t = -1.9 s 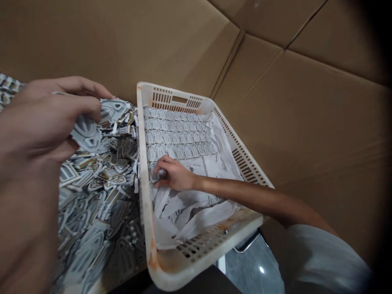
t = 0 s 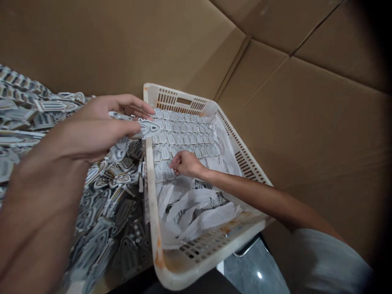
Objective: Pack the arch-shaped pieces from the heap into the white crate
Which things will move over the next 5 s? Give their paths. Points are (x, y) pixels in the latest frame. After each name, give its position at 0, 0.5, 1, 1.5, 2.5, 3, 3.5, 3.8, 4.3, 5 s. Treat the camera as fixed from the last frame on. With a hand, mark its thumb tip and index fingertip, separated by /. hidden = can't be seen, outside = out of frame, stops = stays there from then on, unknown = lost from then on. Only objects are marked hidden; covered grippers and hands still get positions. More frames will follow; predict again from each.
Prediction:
grey arch-shaped piece: (147, 128) (158, 126) (184, 156) (180, 170) stops
grey arch-shaped piece: (121, 117) (144, 143) (150, 147) (162, 146) (190, 155) (189, 168) stops
grey arch-shaped piece: hidden hidden hidden hidden hidden hidden hidden hidden (142, 116) (199, 161)
left hand: (141, 129)/(155, 116) (149, 131)/(157, 116) (157, 134)/(161, 126) (162, 135)/(167, 125) (145, 139)/(142, 133) unknown
right hand: (170, 166)/(173, 166) (163, 146)/(166, 147) (185, 154)/(191, 157) (184, 171)/(184, 163) (190, 157)/(197, 158) (190, 171)/(191, 162) (191, 156)/(196, 156) (183, 139)/(190, 146) (137, 105)/(159, 114) (199, 163)/(205, 159)

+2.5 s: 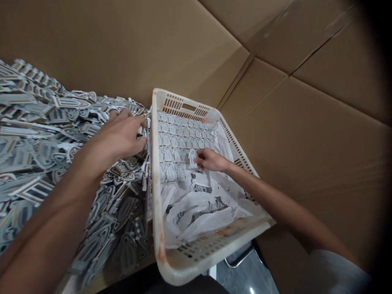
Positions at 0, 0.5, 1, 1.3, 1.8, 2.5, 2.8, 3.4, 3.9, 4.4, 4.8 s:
grey arch-shaped piece: (193, 158) (190, 171) stops
grey arch-shaped piece: hidden hidden hidden hidden (157, 119) (200, 165) (199, 170) (196, 170) stops
grey arch-shaped piece: hidden hidden hidden hidden (145, 142) (140, 136) (138, 134) (154, 135) (182, 153) (210, 165) (206, 170)
grey arch-shaped piece: hidden hidden hidden hidden (128, 122) (123, 119) (121, 117) (138, 119) (167, 132) (154, 116) (160, 123)
right hand: (193, 161)/(199, 162) (191, 174)/(192, 166) (193, 159)/(198, 160) (188, 143)/(194, 150) (154, 109)/(170, 118) (201, 167)/(206, 164) (199, 174)/(206, 174) (196, 168)/(202, 171) (178, 151)/(179, 149) (210, 167)/(215, 168) (207, 173)/(212, 176)

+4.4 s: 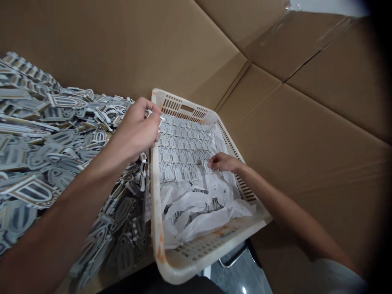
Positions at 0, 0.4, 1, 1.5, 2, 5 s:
grey arch-shaped piece: (208, 166) (203, 171) stops
grey arch-shaped piece: (154, 117) (160, 124) (164, 135) (195, 147) (211, 164) (210, 170)
left hand: (160, 121)/(160, 114) (165, 127)/(162, 117) (174, 128)/(167, 126) (197, 144)/(197, 142) (188, 123)/(186, 132) unknown
right hand: (208, 168)/(212, 169) (204, 174)/(209, 177) (202, 170)/(208, 175) (190, 138)/(189, 150) (206, 160)/(212, 161) (214, 168)/(216, 167)

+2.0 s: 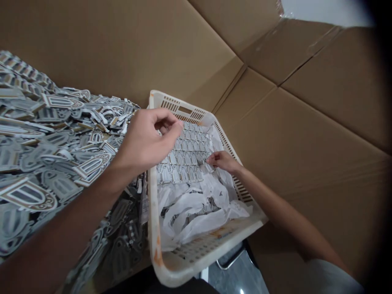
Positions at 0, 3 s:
right hand: (204, 161)/(209, 162) (212, 169)/(214, 168)

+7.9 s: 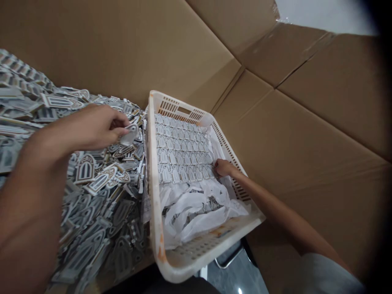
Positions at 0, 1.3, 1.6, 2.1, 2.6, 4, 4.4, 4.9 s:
grey arch-shaped piece: (129, 135) (162, 198) (161, 200) hidden hidden hidden hidden hidden
grey arch-shaped piece: hidden hidden hidden hidden hidden (70, 142) (136, 130) (194, 166)
grey arch-shaped piece: hidden hidden hidden hidden hidden hidden (41, 135) (63, 128)
left hand: (125, 131)/(126, 135) (108, 147)/(92, 150) (121, 178)/(99, 153) (130, 183)/(119, 150) (134, 181)/(127, 149) (53, 129)/(53, 135) (62, 130)/(61, 138) (71, 130)/(70, 138)
right hand: (218, 171)/(216, 167) (162, 196)/(166, 189) (161, 196)/(164, 194) (162, 192)/(166, 195) (161, 182)/(168, 186) (84, 143)/(92, 138) (140, 123)/(162, 123) (194, 170)/(191, 160)

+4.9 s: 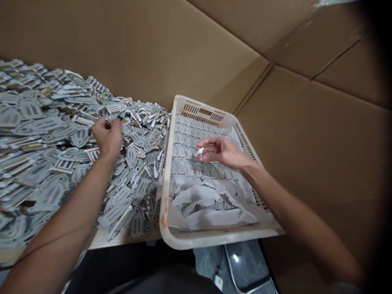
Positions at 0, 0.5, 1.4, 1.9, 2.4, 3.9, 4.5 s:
grey arch-shaped piece: (200, 152) (190, 177) (180, 186) (180, 186) (180, 186) (180, 186) hidden
grey arch-shaped piece: (113, 119) (110, 119) (128, 114) (183, 128) (196, 182) (187, 187) hidden
grey arch-shaped piece: hidden hidden hidden hidden hidden (158, 127) (203, 166)
small bunch of grey arch-shaped pieces: hidden hidden hidden hidden hidden (137, 128) (128, 137)
left hand: (117, 123)/(116, 127) (115, 121)/(112, 127) (128, 112)/(131, 121) (165, 140)/(164, 127) (147, 158)/(139, 143) (149, 133)/(150, 133) (135, 135)/(133, 132)
right hand: (202, 158)/(201, 150) (187, 171)/(192, 171) (180, 156)/(186, 159) (173, 130)/(179, 132) (196, 181)/(199, 178) (158, 136)/(164, 131) (202, 166)/(206, 167)

